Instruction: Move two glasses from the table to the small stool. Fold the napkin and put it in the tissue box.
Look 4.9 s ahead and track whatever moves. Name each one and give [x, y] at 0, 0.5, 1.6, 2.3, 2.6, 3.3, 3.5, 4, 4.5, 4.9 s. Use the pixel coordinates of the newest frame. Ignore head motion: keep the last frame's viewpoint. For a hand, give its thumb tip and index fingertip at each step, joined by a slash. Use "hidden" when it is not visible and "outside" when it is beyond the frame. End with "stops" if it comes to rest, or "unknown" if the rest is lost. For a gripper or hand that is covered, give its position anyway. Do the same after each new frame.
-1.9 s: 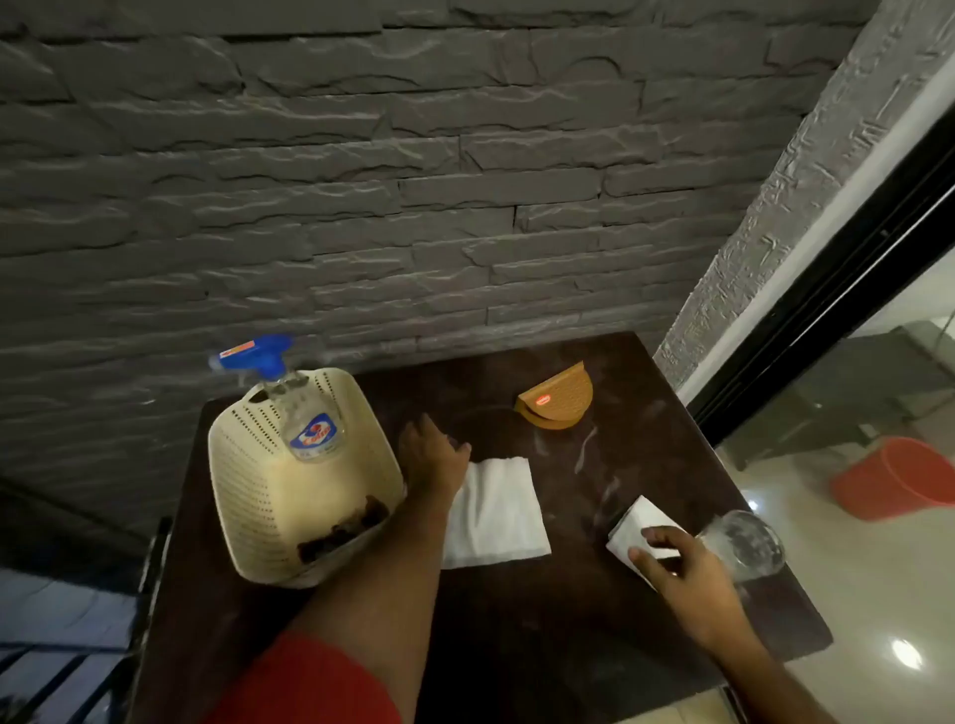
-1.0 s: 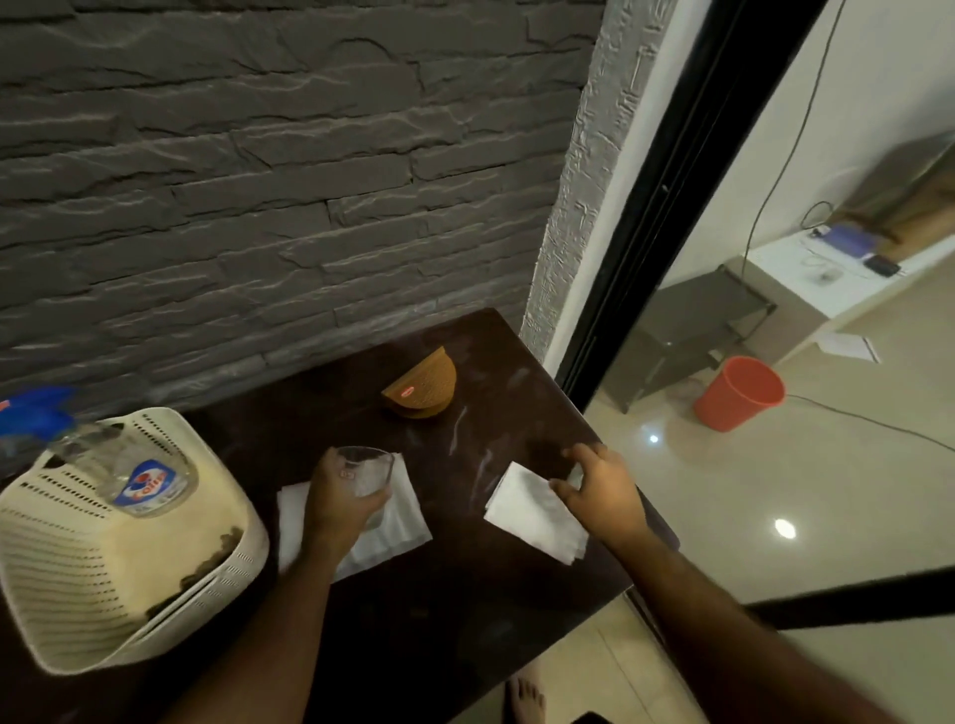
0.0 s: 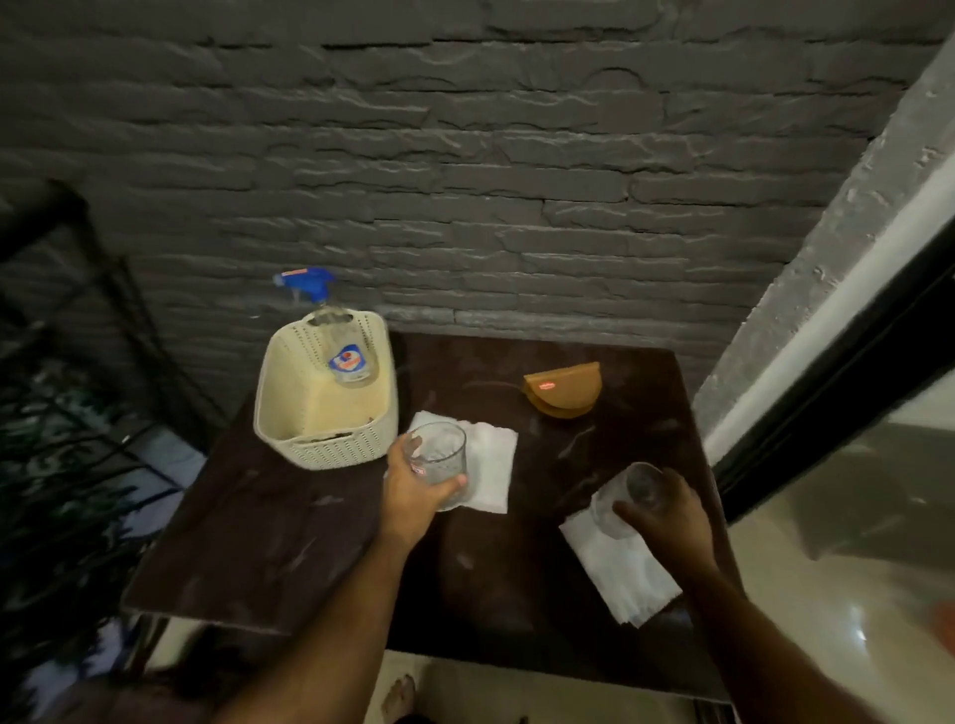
clear drinking glass: [439, 460] [208, 557] outside outside outside outside hidden hidden hidden hidden
clear drinking glass: [628, 499] [368, 488] outside outside outside hidden hidden hidden hidden hidden
large white napkin: [475, 463] [475, 463] [475, 463] [475, 463] [475, 463] [475, 463] [475, 463] [475, 463] [456, 458] [479, 461]
left hand: [463, 484]/[414, 437] [246, 570]/[167, 542] outside outside outside [401, 479]/[393, 443] [418, 479]/[415, 446] [444, 466]/[434, 444] [427, 483]/[422, 454] [445, 490]/[446, 449]
right hand: [608, 509]/[654, 470] [362, 516]/[381, 457] outside outside [48, 668]/[60, 615] [519, 497]/[536, 473] [516, 508]/[535, 486] [510, 525]/[533, 513] [483, 473]/[510, 471] [521, 476]/[534, 467]

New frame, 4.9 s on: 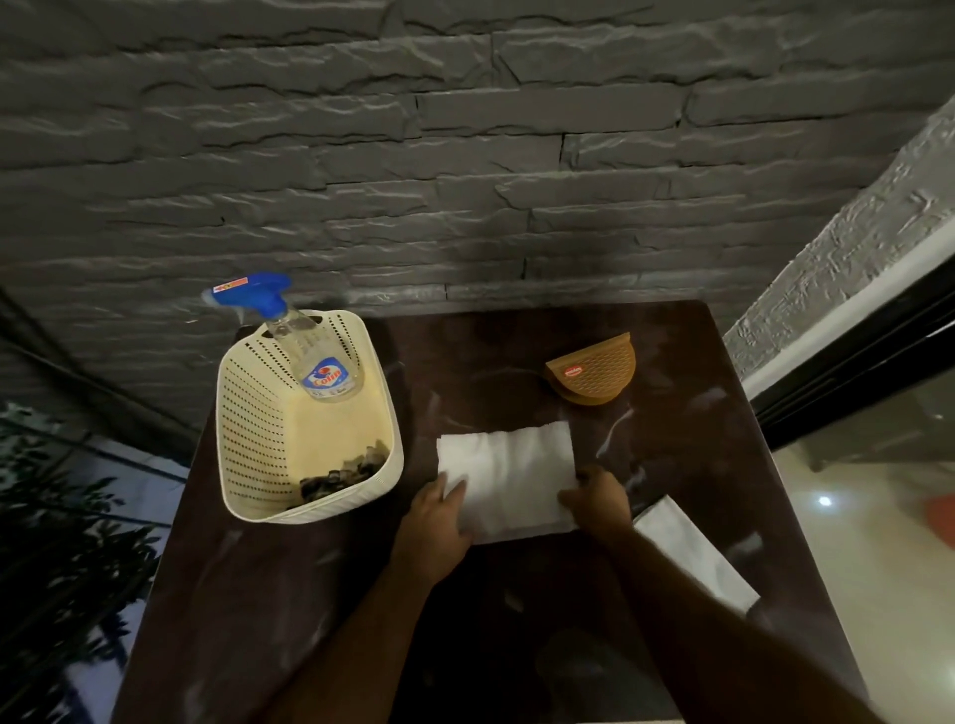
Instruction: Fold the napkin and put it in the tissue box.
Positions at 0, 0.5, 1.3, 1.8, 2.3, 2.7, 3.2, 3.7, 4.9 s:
large white napkin: [507, 481] [509, 479] [509, 479] [509, 479] [509, 479] [506, 482] [496, 485] [499, 483] [557, 458]
narrow folded white napkin: [698, 555] [698, 555] [698, 555] [631, 488] [580, 495] [571, 497] [549, 481] [550, 477] hidden
left hand: [475, 526]/[465, 472] [495, 497]/[495, 462] [531, 517]/[524, 470] [605, 493]/[605, 498] [562, 467]/[568, 464] [476, 493]/[466, 494] [466, 510]/[436, 506] [464, 507]/[446, 509] [584, 489]/[571, 464]
right hand: [562, 494]/[571, 476] [521, 494]/[516, 454] [695, 560]/[710, 540] [645, 495]/[649, 491] [592, 479]/[588, 482] [574, 473]/[570, 472] [569, 473]/[570, 466] [570, 467]/[573, 464] [591, 479]/[580, 479]

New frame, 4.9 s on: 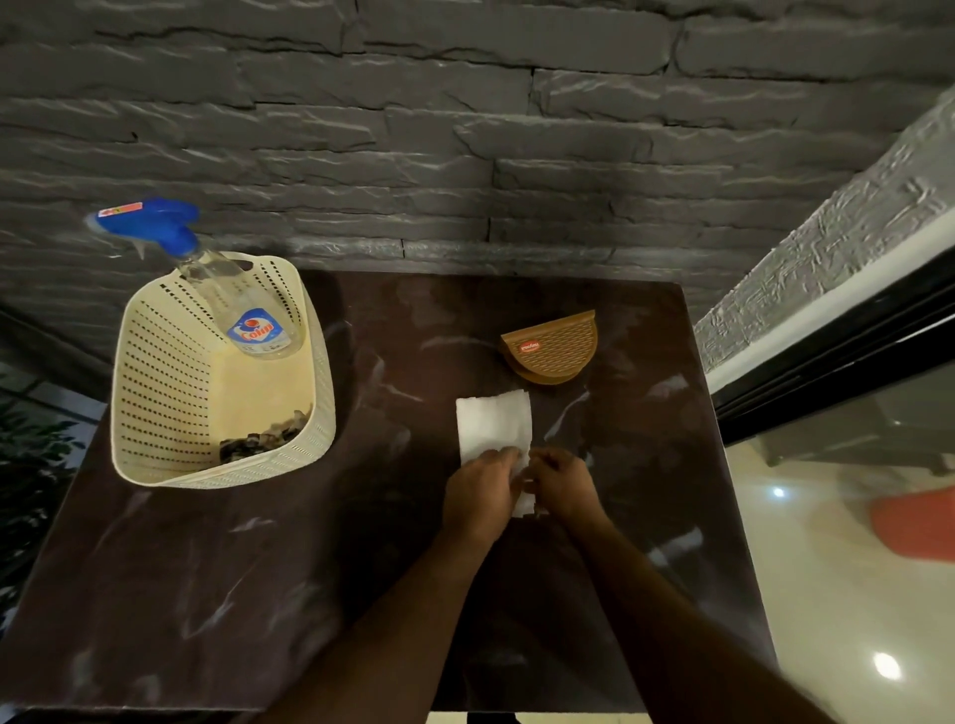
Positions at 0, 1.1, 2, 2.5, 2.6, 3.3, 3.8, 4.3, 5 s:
large white napkin: [494, 439] [504, 448] [504, 448] [504, 448] [504, 448] [502, 459] [536, 422] [634, 396] [615, 413]
brown semicircular tissue holder: [552, 348] [552, 348] [553, 345] [596, 424] [595, 423] [618, 434] stops
left hand: [524, 472]/[515, 445] [478, 459]/[474, 421] [534, 373]/[540, 336] [557, 402]/[569, 394] [555, 405]/[567, 392] [471, 431]/[467, 434] [503, 398]/[510, 377] [597, 396]/[585, 361] [597, 405]/[600, 392]
right hand: [534, 463]/[523, 461] [485, 460]/[503, 427] [573, 367]/[565, 317] [621, 409]/[612, 412] [620, 409]/[609, 409] [509, 446]/[520, 421] [541, 446]/[541, 430] [664, 403]/[653, 383] [641, 416]/[633, 409]

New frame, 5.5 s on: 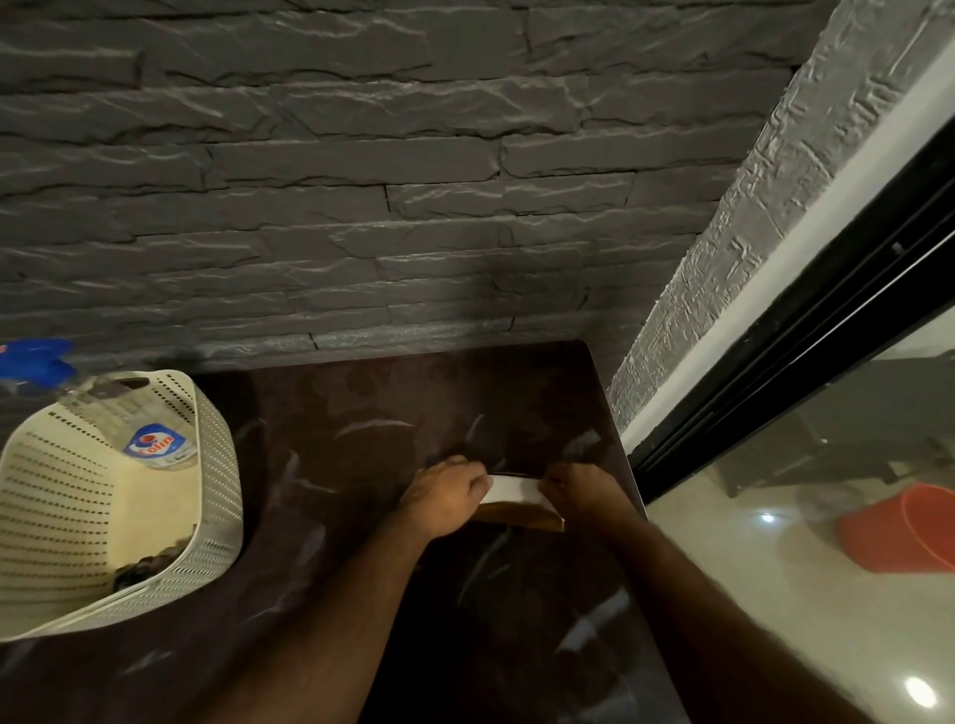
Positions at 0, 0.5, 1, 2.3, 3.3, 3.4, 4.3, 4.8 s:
large white napkin: [515, 491] [511, 494] [513, 495] [520, 489] [133, 693] outside outside outside
brown semicircular tissue holder: [516, 512] [516, 512] [510, 511] [519, 509] [142, 718] outside outside outside
left hand: [490, 475]/[484, 485] [443, 465]/[446, 458] [476, 496]/[486, 478] [483, 497]/[479, 467] outside outside outside outside
right hand: [541, 483]/[547, 490] [584, 475]/[581, 471] [544, 509]/[548, 493] [574, 487]/[564, 461] outside/[142, 671] outside unknown

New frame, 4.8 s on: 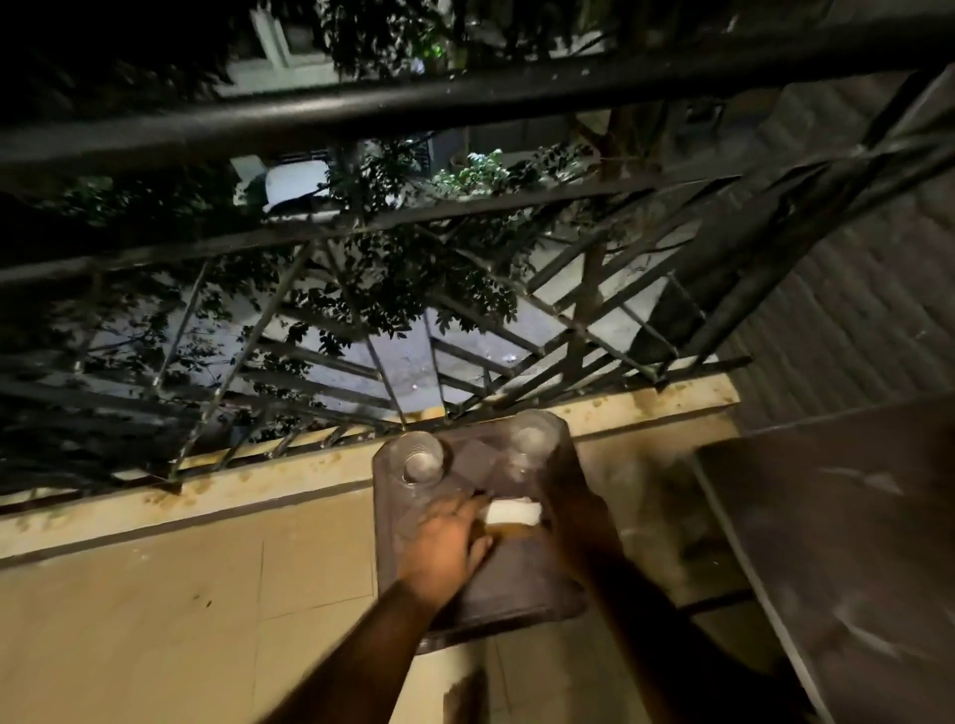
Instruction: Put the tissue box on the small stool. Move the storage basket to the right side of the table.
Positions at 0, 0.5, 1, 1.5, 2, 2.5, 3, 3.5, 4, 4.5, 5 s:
left hand: [492, 533]/[487, 490] outside outside outside outside outside outside unknown
right hand: [538, 537]/[550, 501] outside outside outside outside unknown

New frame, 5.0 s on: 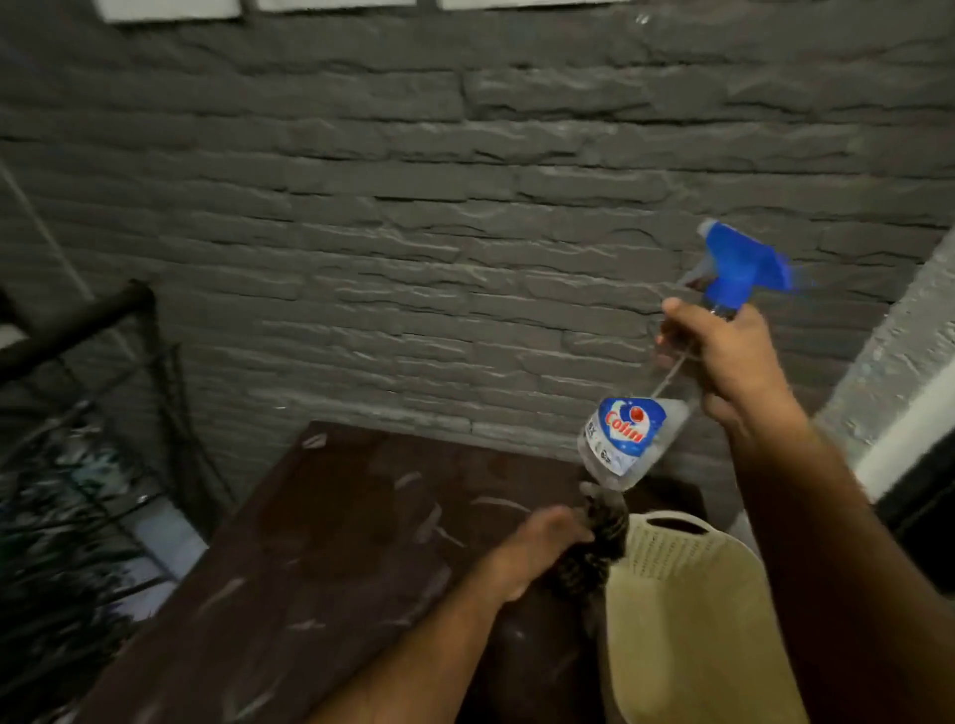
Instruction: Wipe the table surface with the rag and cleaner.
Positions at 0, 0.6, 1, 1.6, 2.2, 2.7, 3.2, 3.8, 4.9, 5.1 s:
clear spray bottle with blue nozzle: [667, 381] [367, 465] [320, 503] [346, 506] [408, 550] [368, 603] [318, 672] outside outside outside
dark patterned rag: [592, 540] [278, 457] [208, 491] [190, 517] [194, 572] [165, 631] [97, 679] outside outside outside
left hand: [593, 539]/[591, 538] [279, 441]/[305, 452] [208, 478]/[225, 487] [192, 501]/[204, 509] [189, 553]/[200, 557] [157, 611]/[168, 614] [100, 648]/[118, 651] outside outside outside
right hand: [662, 303]/[681, 298] [332, 410]/[349, 406] [295, 457]/[304, 450] [313, 457]/[323, 445] [366, 488]/[377, 482] [309, 540]/[325, 528] [246, 614]/[262, 596] outside outside outside

